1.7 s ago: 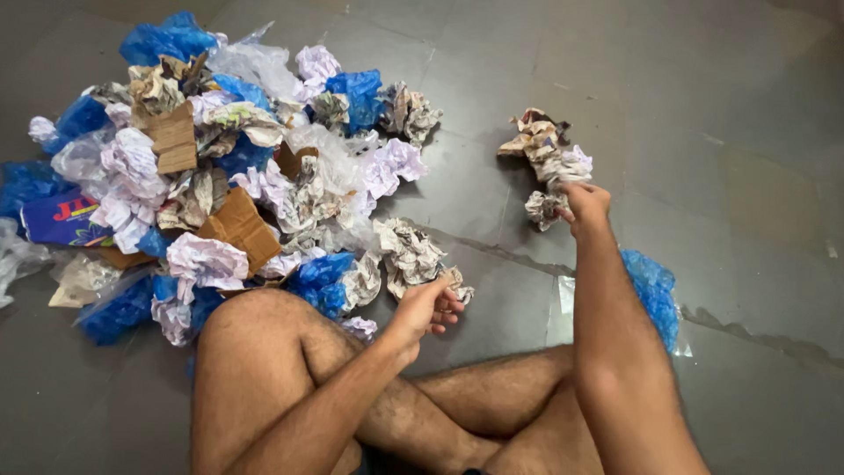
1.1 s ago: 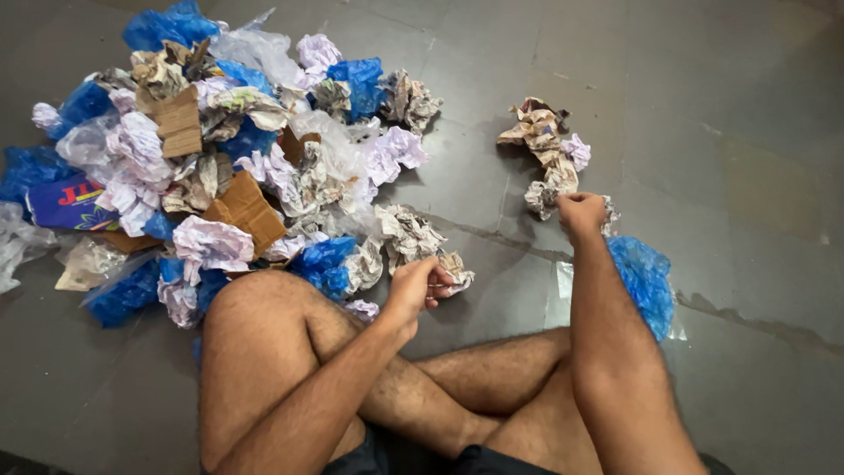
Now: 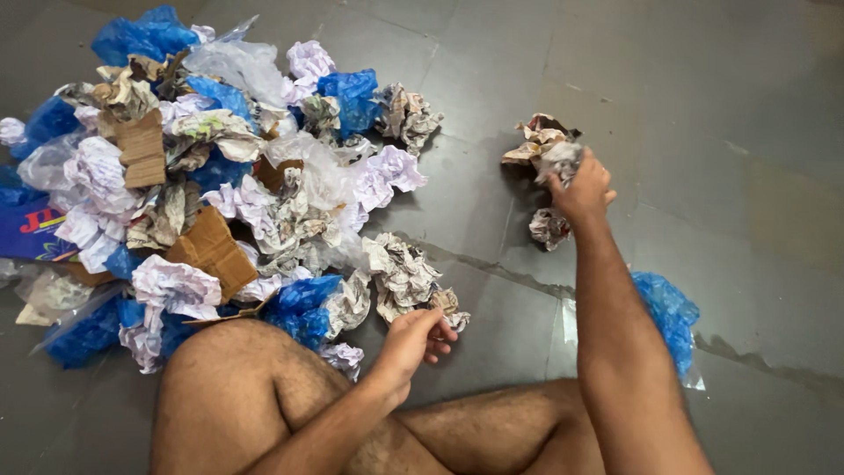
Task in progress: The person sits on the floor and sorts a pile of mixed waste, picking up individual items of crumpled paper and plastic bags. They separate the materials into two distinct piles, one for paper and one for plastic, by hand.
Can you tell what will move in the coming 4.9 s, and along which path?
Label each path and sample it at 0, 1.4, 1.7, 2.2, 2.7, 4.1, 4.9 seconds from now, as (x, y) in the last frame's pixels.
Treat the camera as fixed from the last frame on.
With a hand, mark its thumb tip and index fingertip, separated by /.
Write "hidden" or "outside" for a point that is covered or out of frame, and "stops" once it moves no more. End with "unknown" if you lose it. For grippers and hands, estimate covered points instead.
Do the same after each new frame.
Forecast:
crumpled newspaper ball: (561, 162) (540, 188) stops
crumpled newspaper with dark print: (439, 306) (448, 340) (441, 314) (434, 350) (485, 320) (464, 359) (474, 343)
left hand: (436, 311)/(445, 330) (451, 331)/(452, 326) (385, 280)/(386, 279) (430, 319)/(429, 309) (444, 321)/(437, 322) (456, 357)/(473, 327) (418, 297)/(427, 322)
right hand: (549, 179)/(589, 148) (467, 338)/(464, 328) (530, 333)/(531, 331) (433, 360)/(444, 346) (499, 330)/(491, 346) (482, 340)/(457, 334) (477, 353)/(489, 319)

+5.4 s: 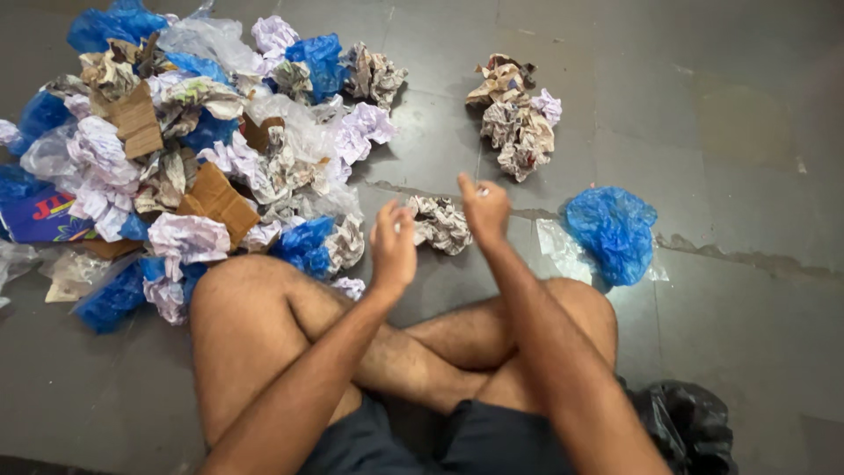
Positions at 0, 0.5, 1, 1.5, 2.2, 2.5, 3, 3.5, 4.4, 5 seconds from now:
crumpled newspaper with dark print: (481, 193) (452, 128) (464, 111) (465, 119) stops
crumpled newspaper strip: (439, 223) (439, 223) (439, 223) (421, 229) (432, 215) (468, 218) (422, 249) (437, 236) (387, 221) (390, 254)
left hand: (404, 214)/(396, 205) (425, 233)/(432, 245) (427, 233)/(435, 244) (400, 228)/(408, 238) (391, 202)/(369, 190) (373, 190)/(342, 179) (427, 228)/(434, 229) (399, 198)/(388, 234) (383, 197)/(401, 219) (362, 211)/(416, 217)
right hand: (465, 184)/(472, 205) (452, 149)/(447, 128) (459, 124)/(466, 87) (433, 252)/(430, 220) (482, 227)/(510, 204) (513, 215)/(549, 204) (471, 233)/(484, 205) (480, 221)/(525, 199) (437, 244)/(466, 200) (382, 269)/(394, 243)

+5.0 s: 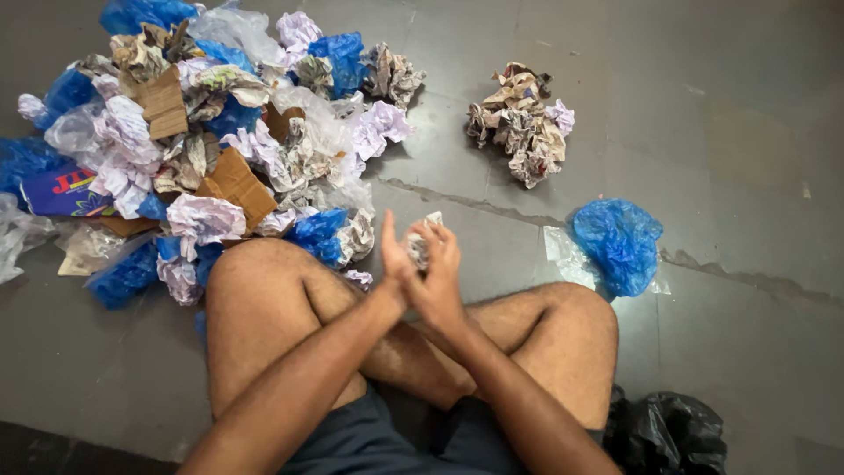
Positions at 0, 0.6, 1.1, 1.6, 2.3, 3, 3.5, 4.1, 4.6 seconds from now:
crumpled newspaper strip: (423, 243) (537, 106) (521, 84) (551, 100) (574, 71) (451, 88) stops
clear plastic bag: (320, 123) (320, 123) (320, 123) (320, 123) (320, 123) (320, 123) (320, 123) (443, 159) (450, 214)
left hand: (383, 205)/(436, 215) (441, 233)/(449, 249) (453, 231)/(459, 248) (449, 231)/(455, 247) (449, 233)/(454, 249) (447, 232)/(452, 249) (404, 220)/(414, 230) (420, 192)/(425, 185) (378, 189)/(391, 194)
right hand: (404, 261)/(416, 236) (528, 112)/(555, 92) (516, 116)/(543, 77) (540, 131)/(575, 103) (580, 104)/(581, 101) (534, 111)/(532, 106) (354, 158)/(342, 146) (443, 222)/(452, 193) (529, 248)/(569, 226)

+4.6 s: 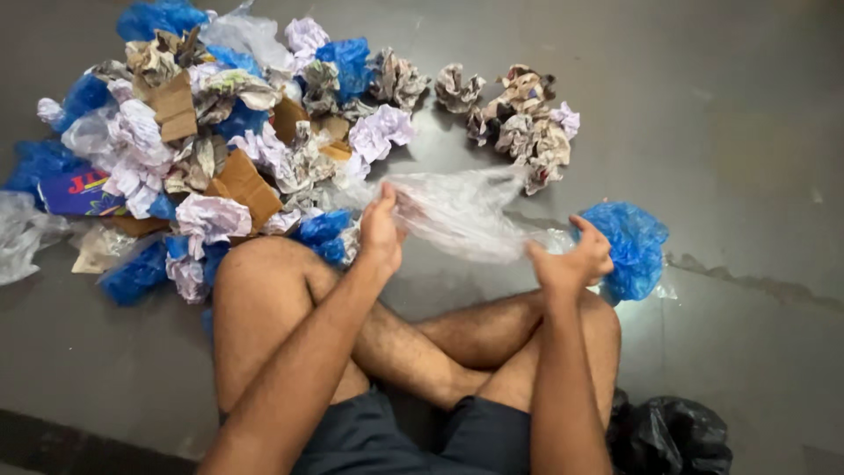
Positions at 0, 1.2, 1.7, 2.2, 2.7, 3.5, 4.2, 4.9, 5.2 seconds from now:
clear plastic bag: (459, 214) (452, 292) (468, 266) (461, 221) (468, 221) (462, 225) (492, 230) (465, 253) (458, 243)
left hand: (388, 188)/(401, 193) (454, 227)/(454, 262) (496, 289)/(506, 311) (365, 190)/(379, 190) (473, 245)/(468, 229) (371, 193)/(362, 189) (398, 182)/(398, 193) (447, 225)/(457, 222) (450, 223)/(459, 226)
right hand: (538, 246)/(578, 223) (460, 261)/(444, 260) (479, 243)/(461, 240) (555, 217)/(520, 213) (517, 222)/(489, 221) (531, 236)/(544, 236) (564, 232)/(568, 229) (479, 256)/(468, 244) (465, 258)/(458, 252)

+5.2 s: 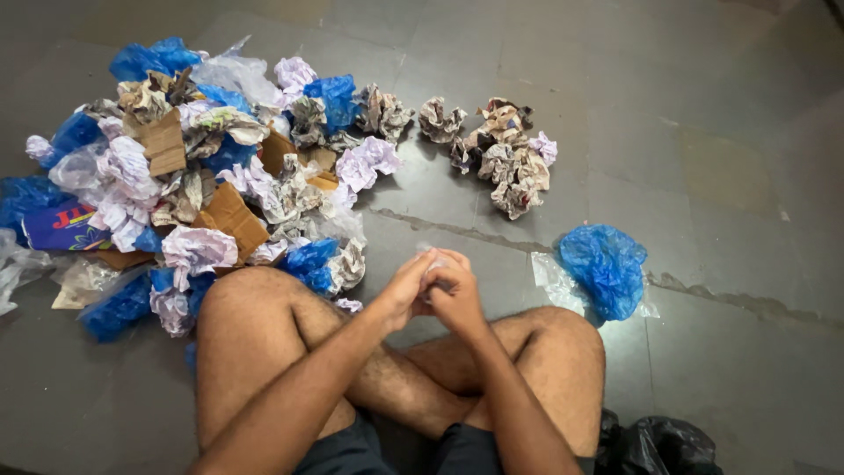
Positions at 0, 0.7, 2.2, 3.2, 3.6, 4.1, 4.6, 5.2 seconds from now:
clear plastic bag: (434, 268) (533, 262) (575, 269) (569, 265) (583, 288) stops
clear plastic bag: (340, 222) (340, 222) (340, 222) (340, 222) (340, 222) (333, 217) (414, 217) (454, 254)
left hand: (425, 249)/(435, 251) (385, 235)/(397, 247) (408, 239)/(414, 252) (409, 243)/(416, 255) (424, 251)/(421, 264) (368, 212)/(370, 211) (395, 192)/(380, 197) (454, 284)/(433, 251)
right hand: (440, 283)/(433, 278) (543, 258)/(537, 259) (567, 287)/(599, 251) (552, 286)/(606, 237) (539, 287)/(590, 239) (489, 264)/(513, 250) (477, 266)/(483, 255) (483, 268)/(489, 256)

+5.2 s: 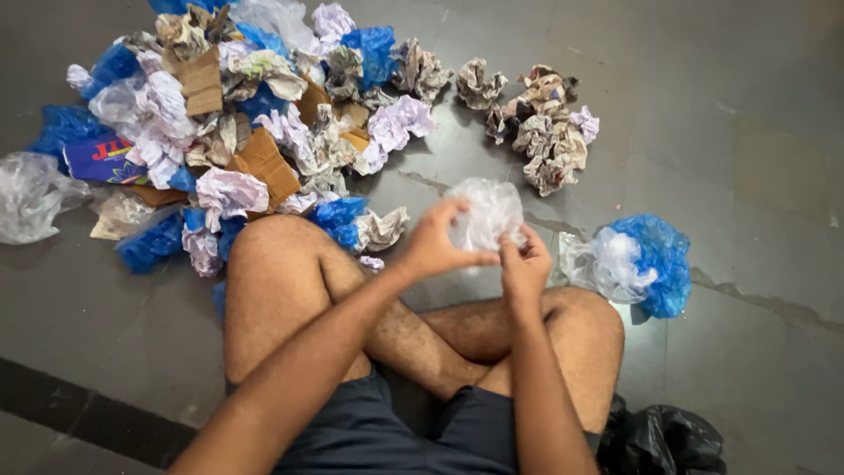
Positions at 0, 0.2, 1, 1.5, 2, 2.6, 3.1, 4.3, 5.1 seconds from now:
clear plastic bag: (484, 215) (473, 224) (485, 243) (469, 217) (492, 214) (521, 239) (436, 209) (610, 237) (637, 244)
left hand: (480, 247)/(461, 212) (427, 199)/(427, 199) (469, 238)/(484, 229) (385, 162)/(397, 173) (468, 214)/(465, 206) (453, 202)/(458, 193) (425, 179)/(437, 188) (481, 231)/(493, 248) (447, 212)/(456, 225)
right hand: (508, 235)/(516, 224) (519, 247)/(526, 229) (494, 247)/(511, 207) (557, 222)/(543, 223) (544, 234)/(534, 219) (540, 225)/(537, 214) (535, 222)/(539, 205) (600, 239)/(589, 237) (659, 243)/(680, 228)

